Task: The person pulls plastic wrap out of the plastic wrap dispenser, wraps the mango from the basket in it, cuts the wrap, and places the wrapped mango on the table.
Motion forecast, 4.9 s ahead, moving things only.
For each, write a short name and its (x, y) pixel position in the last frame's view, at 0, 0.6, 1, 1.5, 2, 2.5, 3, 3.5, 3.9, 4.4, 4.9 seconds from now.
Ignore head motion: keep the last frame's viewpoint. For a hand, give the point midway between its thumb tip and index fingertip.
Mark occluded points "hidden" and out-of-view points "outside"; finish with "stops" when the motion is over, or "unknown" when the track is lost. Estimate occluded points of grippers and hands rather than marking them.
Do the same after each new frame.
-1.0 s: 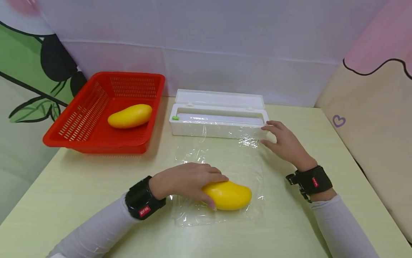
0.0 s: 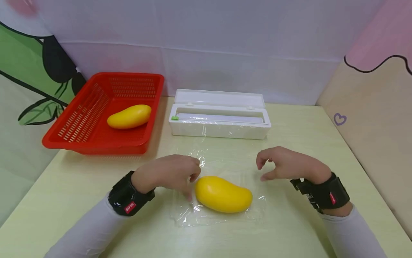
yellow mango: (223, 195) (223, 195) (223, 195) (223, 195) (223, 195) (225, 189) (223, 183) (223, 178) (222, 174) (224, 171) (224, 168)
clear plastic wrap sheet: (220, 169) (220, 169) (219, 170) (220, 169) (220, 168) (222, 166) (221, 161) (221, 158) (221, 156) (222, 154) (222, 152)
left hand: (187, 193) (176, 209) (175, 211) (173, 203) (175, 198) (192, 184) (196, 166) (193, 159) (193, 156) (194, 153) (194, 151)
right hand: (254, 174) (257, 207) (255, 216) (258, 211) (254, 201) (248, 189) (250, 184) (254, 178) (252, 171) (229, 167) (228, 159)

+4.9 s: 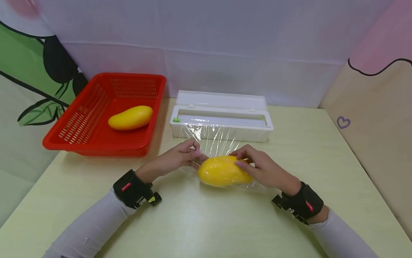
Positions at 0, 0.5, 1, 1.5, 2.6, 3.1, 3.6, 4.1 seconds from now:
yellow mango: (225, 171) (225, 172) (226, 170) (226, 170) (228, 165) (229, 164) (228, 157) (225, 147)
clear plastic wrap sheet: (223, 155) (222, 155) (223, 154) (223, 153) (224, 152) (224, 149) (224, 147) (222, 141)
left hand: (195, 154) (195, 154) (195, 155) (193, 153) (215, 171) (213, 163) (210, 157) (205, 141)
right hand: (230, 162) (231, 169) (232, 165) (230, 163) (228, 154) (228, 151) (229, 143) (229, 149)

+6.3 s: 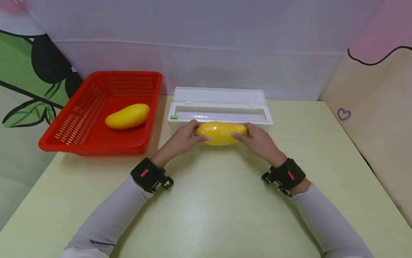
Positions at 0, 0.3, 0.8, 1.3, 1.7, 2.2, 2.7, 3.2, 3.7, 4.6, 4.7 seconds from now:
left hand: (201, 133) (201, 133) (201, 134) (199, 135) (199, 136) (199, 139) (200, 140) (199, 135) (197, 133) (180, 115) (179, 115)
right hand: (230, 133) (229, 131) (229, 131) (230, 132) (232, 134) (233, 141) (231, 140) (231, 136) (233, 136) (225, 132) (220, 129)

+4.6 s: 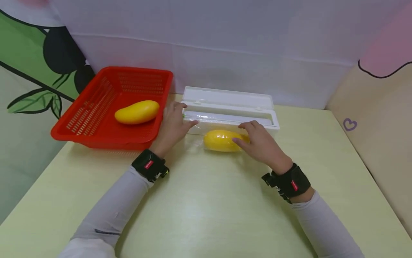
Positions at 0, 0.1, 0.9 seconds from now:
clear plastic wrap sheet: (220, 138) (219, 138) (207, 141)
right hand: (229, 134) (225, 131) (183, 114)

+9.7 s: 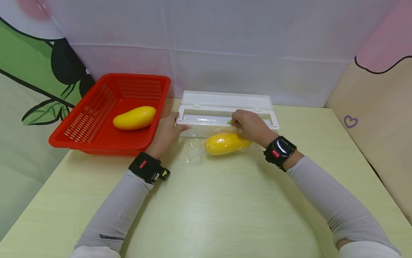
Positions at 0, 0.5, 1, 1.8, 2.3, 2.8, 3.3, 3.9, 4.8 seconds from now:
green sliding cutter tab: (230, 122) (233, 122) (242, 124) (253, 124) (256, 125) (258, 124) (267, 125) (270, 125) (277, 126)
right hand: (227, 125) (231, 126) (239, 127) (250, 127) (252, 127) (255, 127) (263, 127) (267, 127) (272, 127)

